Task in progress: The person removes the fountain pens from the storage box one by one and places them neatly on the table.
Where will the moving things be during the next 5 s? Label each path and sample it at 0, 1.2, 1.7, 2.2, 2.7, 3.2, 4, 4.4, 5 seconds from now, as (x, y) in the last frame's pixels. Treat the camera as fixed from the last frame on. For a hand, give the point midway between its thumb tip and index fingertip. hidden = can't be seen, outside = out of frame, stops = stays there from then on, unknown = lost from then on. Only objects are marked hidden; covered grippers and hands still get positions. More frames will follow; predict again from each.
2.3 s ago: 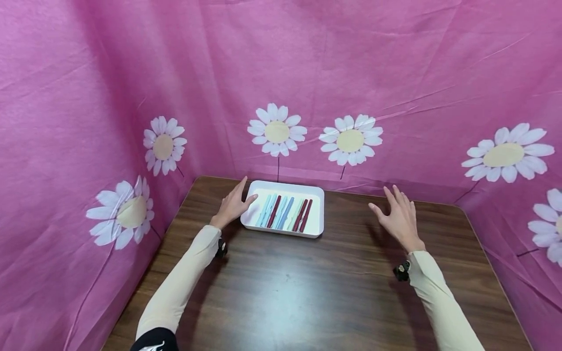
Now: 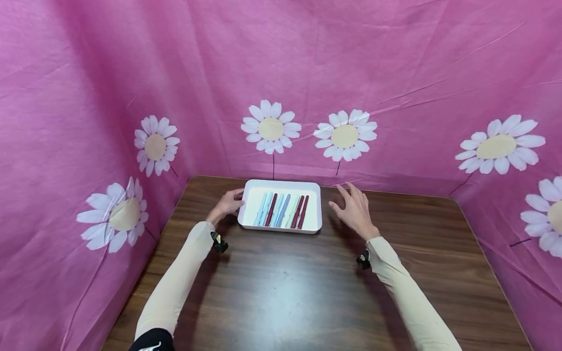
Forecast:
right hand: (341, 194) (322, 200) (313, 201) (308, 202) (310, 202) (312, 203) (311, 210) (311, 212) (312, 207)

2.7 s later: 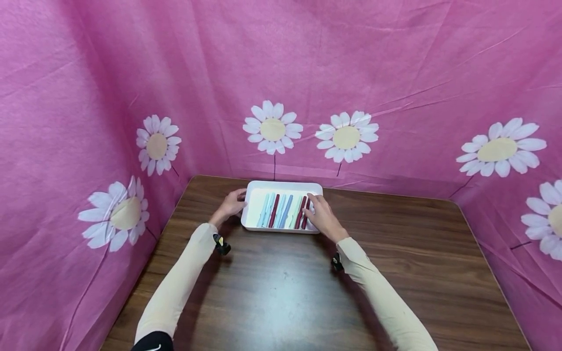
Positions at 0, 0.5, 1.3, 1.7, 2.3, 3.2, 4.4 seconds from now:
dark red fountain pen: (306, 213) (306, 212) (307, 211) (306, 211) (308, 204) (313, 199) (332, 198)
right hand: (311, 202) (313, 204) (312, 211) (311, 212) (313, 207) (319, 200) (338, 201)

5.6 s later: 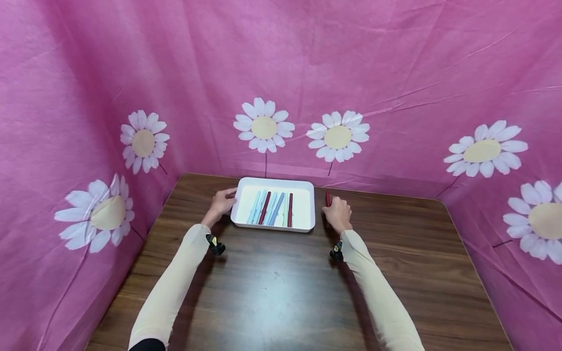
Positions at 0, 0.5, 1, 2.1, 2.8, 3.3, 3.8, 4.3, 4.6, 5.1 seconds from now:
right hand: (334, 209) (335, 211) (335, 204) (322, 190) (310, 191) (307, 195) (302, 198) (299, 205) stops

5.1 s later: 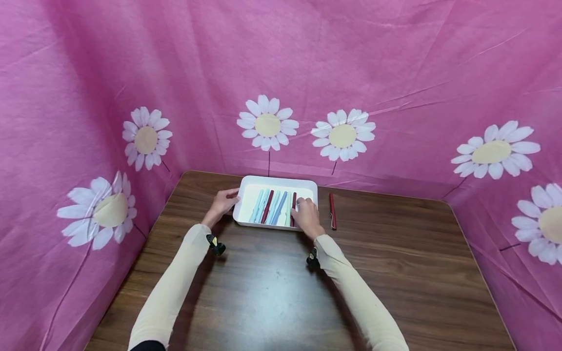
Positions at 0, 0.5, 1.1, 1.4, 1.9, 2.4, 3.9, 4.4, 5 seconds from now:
dark red fountain pen: (293, 209) (297, 207) (298, 205) (299, 201) (302, 197) (311, 195) (338, 201) stops
right hand: (301, 209) (303, 211) (303, 209) (305, 202) (308, 197) (317, 194) (347, 200) stops

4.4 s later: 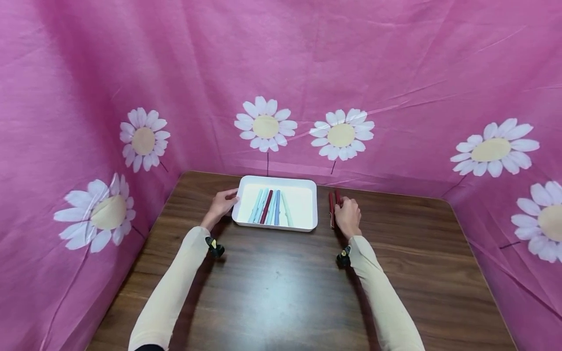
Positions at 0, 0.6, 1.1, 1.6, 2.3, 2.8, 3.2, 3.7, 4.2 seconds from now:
right hand: (345, 204) (345, 204) (346, 205) (346, 206) (346, 200) (334, 193) (327, 192) (314, 193) (302, 196)

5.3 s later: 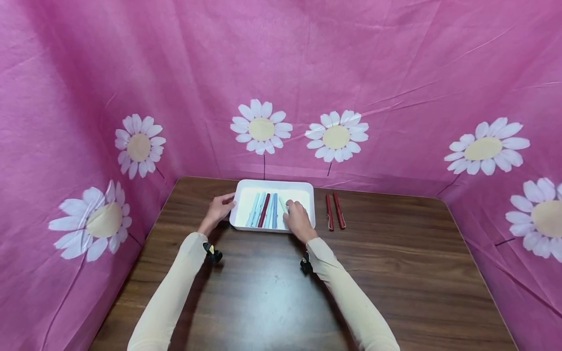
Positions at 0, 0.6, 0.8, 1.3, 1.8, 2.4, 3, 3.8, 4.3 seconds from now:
pale green fountain pen: (284, 210) (284, 209) (286, 207) (286, 201) (290, 196) (303, 191) (324, 189) (346, 197) (352, 203)
right hand: (291, 211) (290, 211) (291, 208) (292, 201) (298, 198) (313, 195) (331, 192) (353, 200) (360, 206)

